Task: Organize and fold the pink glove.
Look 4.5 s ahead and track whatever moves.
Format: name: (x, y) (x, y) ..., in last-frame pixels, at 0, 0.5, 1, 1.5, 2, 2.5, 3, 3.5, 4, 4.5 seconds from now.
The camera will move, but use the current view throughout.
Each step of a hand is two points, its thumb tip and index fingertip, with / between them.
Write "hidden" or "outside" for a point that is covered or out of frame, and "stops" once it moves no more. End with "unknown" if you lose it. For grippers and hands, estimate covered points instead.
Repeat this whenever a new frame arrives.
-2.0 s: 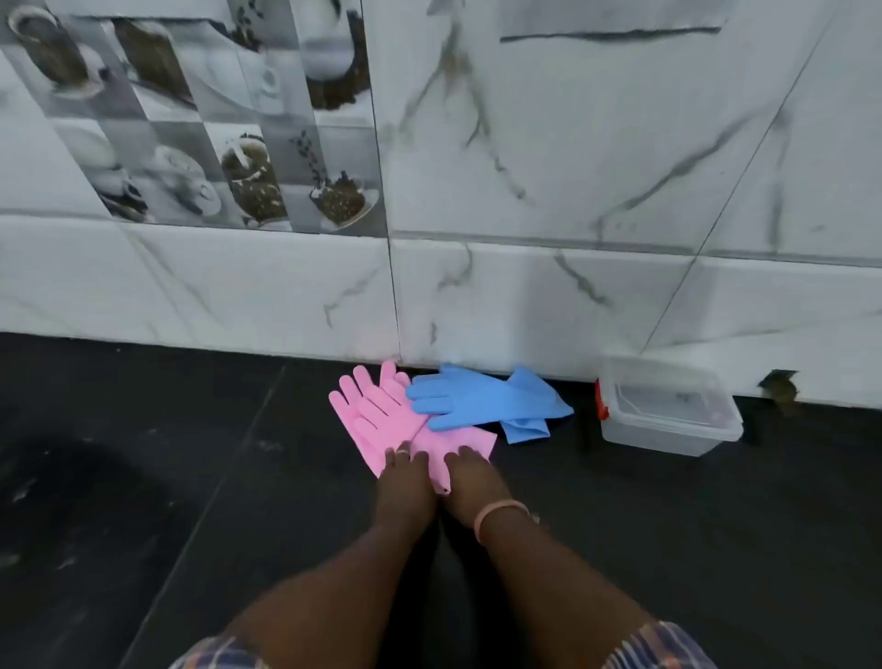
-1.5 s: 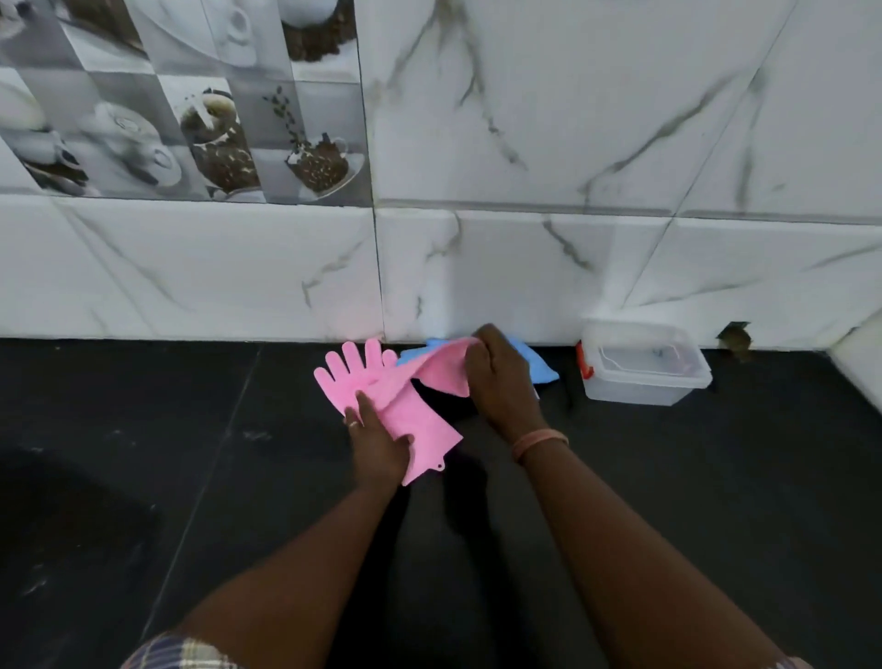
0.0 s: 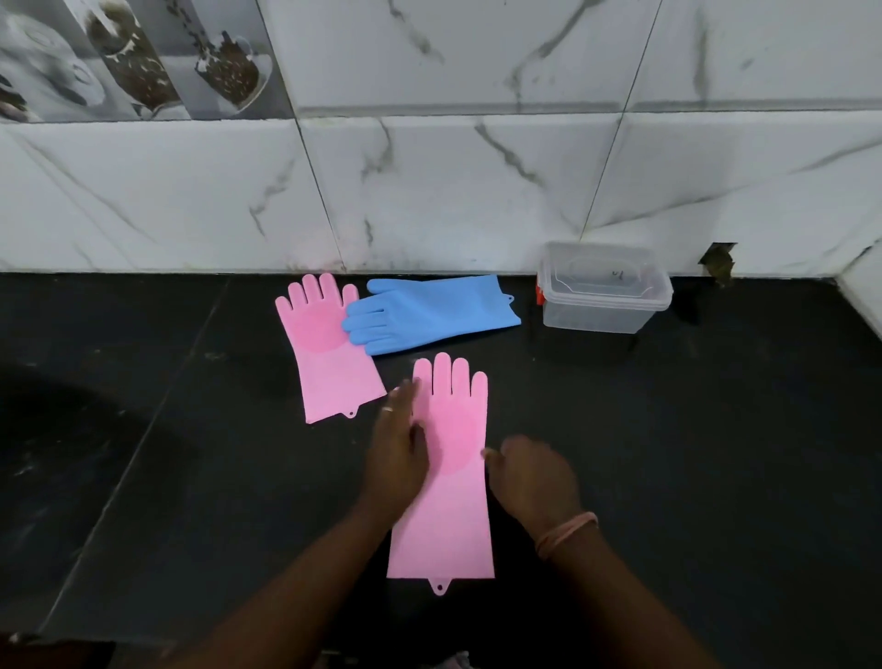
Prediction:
pink silicone glove: (448, 469) (384, 524) stops
pink silicone glove: (328, 348) (328, 348) (324, 344) (342, 376) (438, 358) (446, 460) (437, 446) (438, 463) (442, 454) (441, 455)
left hand: (417, 417)/(410, 378) (430, 455)/(418, 407) (355, 417)/(336, 387) (347, 396)/(363, 378) (359, 388)/(378, 378) (432, 438)/(447, 438) (421, 424)/(438, 429) (419, 427)/(408, 416) (427, 414)/(416, 395) (425, 419)/(414, 397)
right hand: (485, 447)/(504, 470) (445, 434)/(479, 395) (421, 419)/(435, 393) (393, 340)/(344, 375) (421, 366)/(409, 310) (451, 418)/(485, 417) (452, 414)/(457, 409) (454, 426)/(464, 419) (466, 414)/(472, 396) (465, 414)/(472, 404)

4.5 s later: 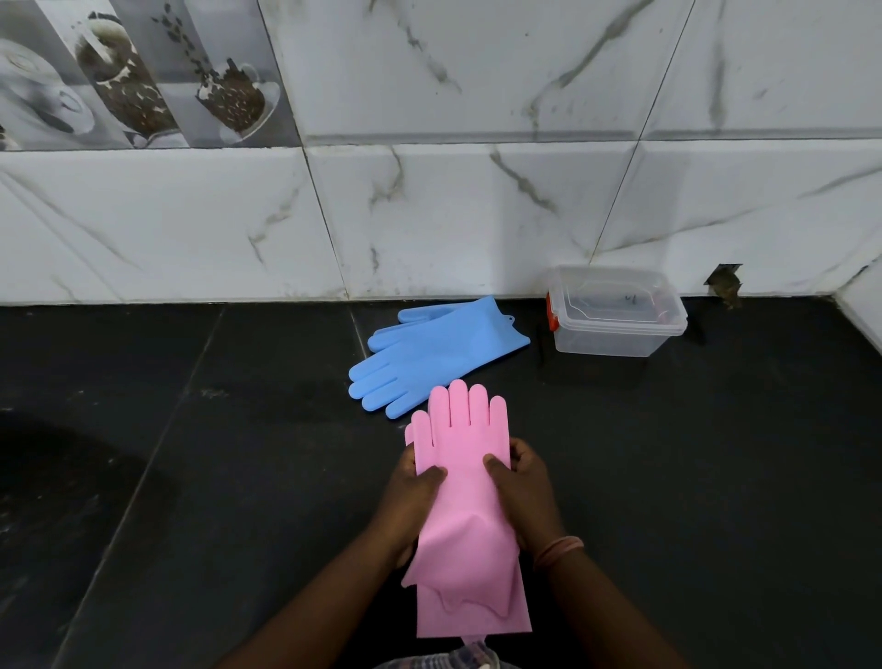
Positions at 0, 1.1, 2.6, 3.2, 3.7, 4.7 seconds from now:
left hand: (447, 460)/(433, 434) (437, 593)/(430, 603) (455, 498)/(441, 450) (417, 444)/(410, 446) (417, 440)/(402, 441) (430, 393)/(430, 398)
right hand: (488, 452)/(493, 439) (509, 574)/(515, 558) (480, 496)/(479, 451) (496, 431)/(495, 426) (500, 427)/(510, 424) (481, 391)/(483, 393)

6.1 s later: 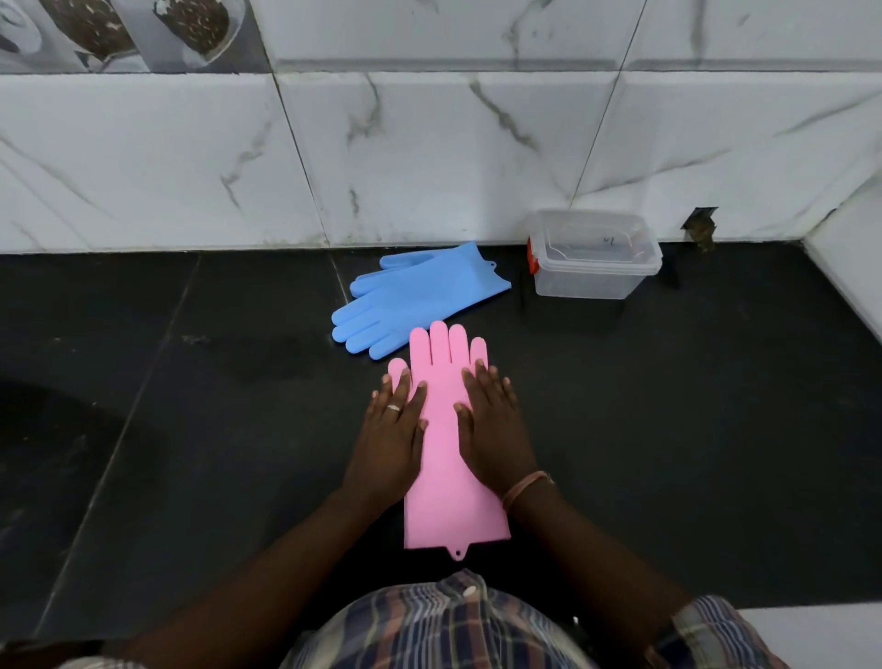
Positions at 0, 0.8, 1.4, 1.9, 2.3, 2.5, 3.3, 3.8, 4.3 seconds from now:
pink silicone glove: hidden hidden hidden (446, 444) (446, 429) (444, 409) (445, 401) stops
pink silicone glove: (445, 441) (447, 436) (446, 440) (446, 440) (445, 425) (444, 405) (445, 396) stops
left hand: (423, 417)/(419, 378) (409, 495)/(404, 512) (391, 500)/(417, 479) (405, 483)/(412, 465) (409, 459)/(410, 463) (397, 431)/(395, 451) (416, 403)/(407, 404) (404, 382)/(400, 413) (420, 374)/(395, 369)
right hand: (462, 405)/(469, 371) (491, 488)/(499, 490) (505, 505)/(481, 492) (499, 472)/(482, 470) (499, 456)/(482, 453) (494, 423)/(493, 437) (471, 395)/(484, 411) (477, 376)/(492, 405) (466, 371)/(478, 374)

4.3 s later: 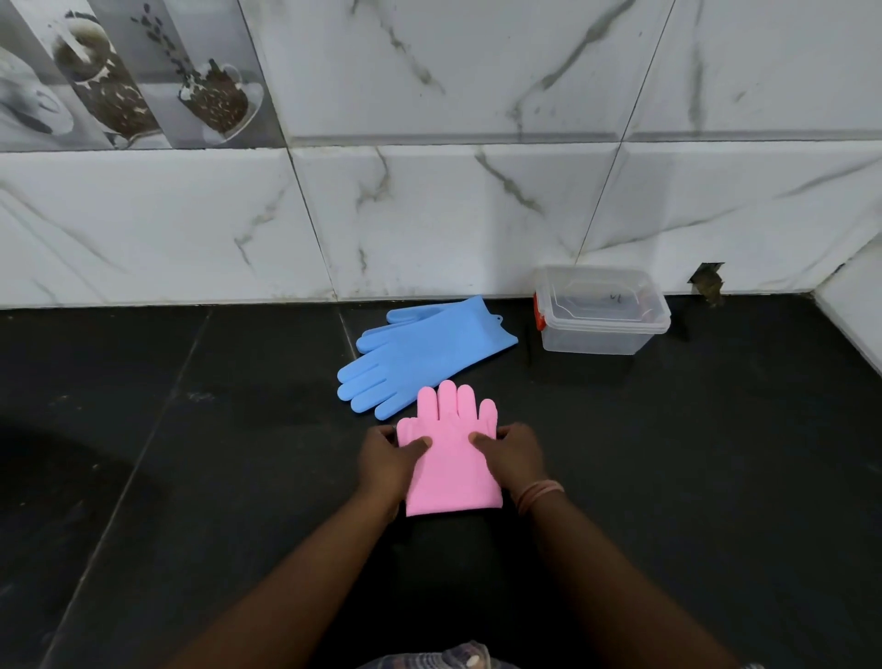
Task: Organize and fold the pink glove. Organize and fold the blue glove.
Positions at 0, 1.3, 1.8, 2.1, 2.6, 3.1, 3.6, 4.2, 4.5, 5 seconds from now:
pink silicone glove: (451, 458) (459, 468) (491, 490) (575, 466) (614, 417) stops
pink silicone glove: (451, 455) (459, 464) (491, 485) (575, 461) (614, 412) stops
blue silicone glove: (426, 355) (426, 355) (426, 355) (426, 355) (426, 355) (432, 348) (430, 369) (474, 384) (412, 510) (463, 521)
left hand: (426, 436)/(400, 428) (407, 430)/(401, 420) (463, 459)/(469, 453) (550, 447)/(549, 450) (594, 405)/(566, 395) (434, 391)/(417, 366) (388, 417)/(400, 405) (370, 459)/(386, 461) (372, 442)/(432, 467) (428, 509)/(438, 500)
right hand: (472, 433)/(485, 435) (489, 447)/(504, 452) (522, 458)/(520, 457) (605, 436)/(599, 441) (644, 407)/(645, 405) (543, 399)/(537, 405) (452, 383)/(460, 393) (465, 368)/(474, 344) (461, 494)/(437, 497) (511, 505)/(521, 485)

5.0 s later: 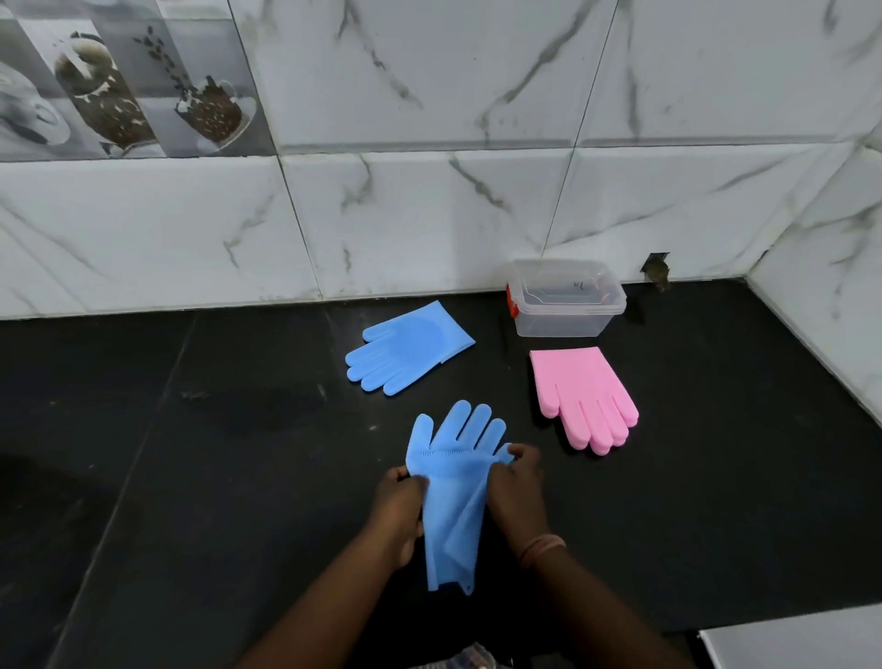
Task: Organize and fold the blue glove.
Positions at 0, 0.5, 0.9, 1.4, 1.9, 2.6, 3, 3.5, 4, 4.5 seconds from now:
blue silicone glove: (455, 490) (477, 474) (478, 483) (478, 492) (479, 531) stops
blue silicone glove: (411, 346) (411, 346) (411, 346) (411, 346) (411, 346) (406, 336) (411, 306) (451, 468) (457, 468) (456, 457)
left hand: (423, 481)/(431, 473) (450, 460)/(446, 440) (431, 472)/(414, 457) (427, 470)/(430, 436) (424, 455)/(430, 440) (371, 402)/(376, 394) (391, 332)/(370, 309) (445, 460)/(456, 441) (439, 444)/(438, 425) (440, 433)/(437, 410)
right hand: (498, 468)/(505, 451) (490, 444)/(490, 415) (480, 469)/(493, 449) (474, 470)/(469, 447) (466, 458)/(455, 443) (408, 366)/(400, 361) (425, 238)/(420, 250) (468, 448)/(464, 437) (484, 446)/(477, 435) (481, 428)/(474, 410)

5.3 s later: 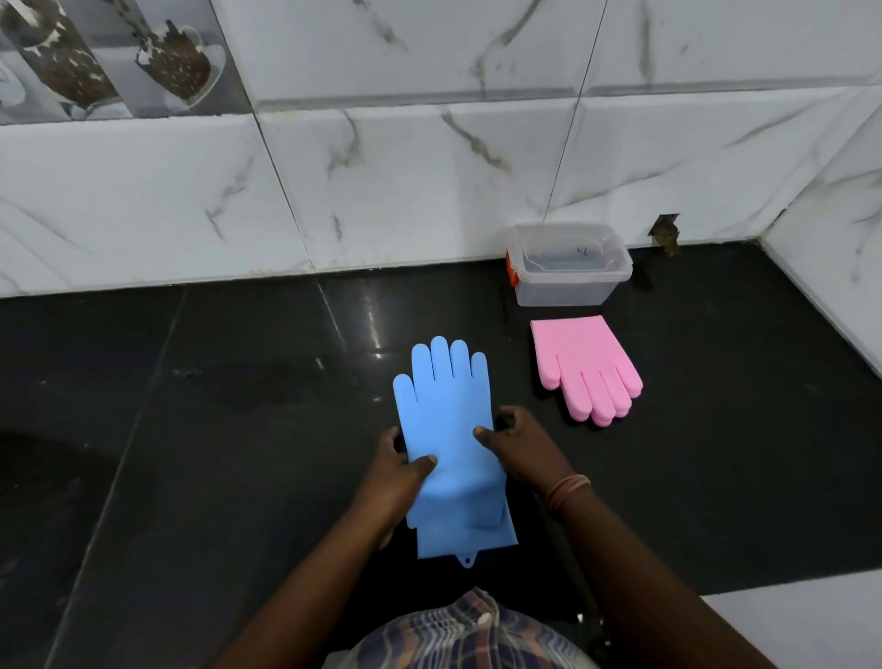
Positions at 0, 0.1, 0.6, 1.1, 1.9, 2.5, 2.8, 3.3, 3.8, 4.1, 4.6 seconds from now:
blue silicone glove: (466, 542) (466, 542) (466, 542) (466, 542) (466, 542) hidden hidden hidden hidden (462, 464) (463, 447)
blue silicone glove: (451, 437) (451, 444) (453, 455) (452, 456) (453, 442) stops
left hand: (434, 453)/(409, 426) (434, 476)/(406, 449) (422, 520)/(419, 513) (429, 469)/(413, 474) (421, 409)/(412, 412) (416, 400)/(403, 397) (418, 445)/(399, 433) (424, 469)/(410, 482) (422, 466)/(407, 477) (399, 449)/(417, 438) (411, 469)/(419, 463)
right hand: (475, 427)/(497, 411) (475, 445)/(499, 428) (497, 491)/(502, 468) (474, 464)/(499, 450) (479, 398)/(478, 391) (474, 393)/(479, 380) (485, 431)/(493, 413) (496, 453)/(495, 439) (496, 454)/(496, 447) (502, 446)/(483, 433) (505, 457)/(484, 446)

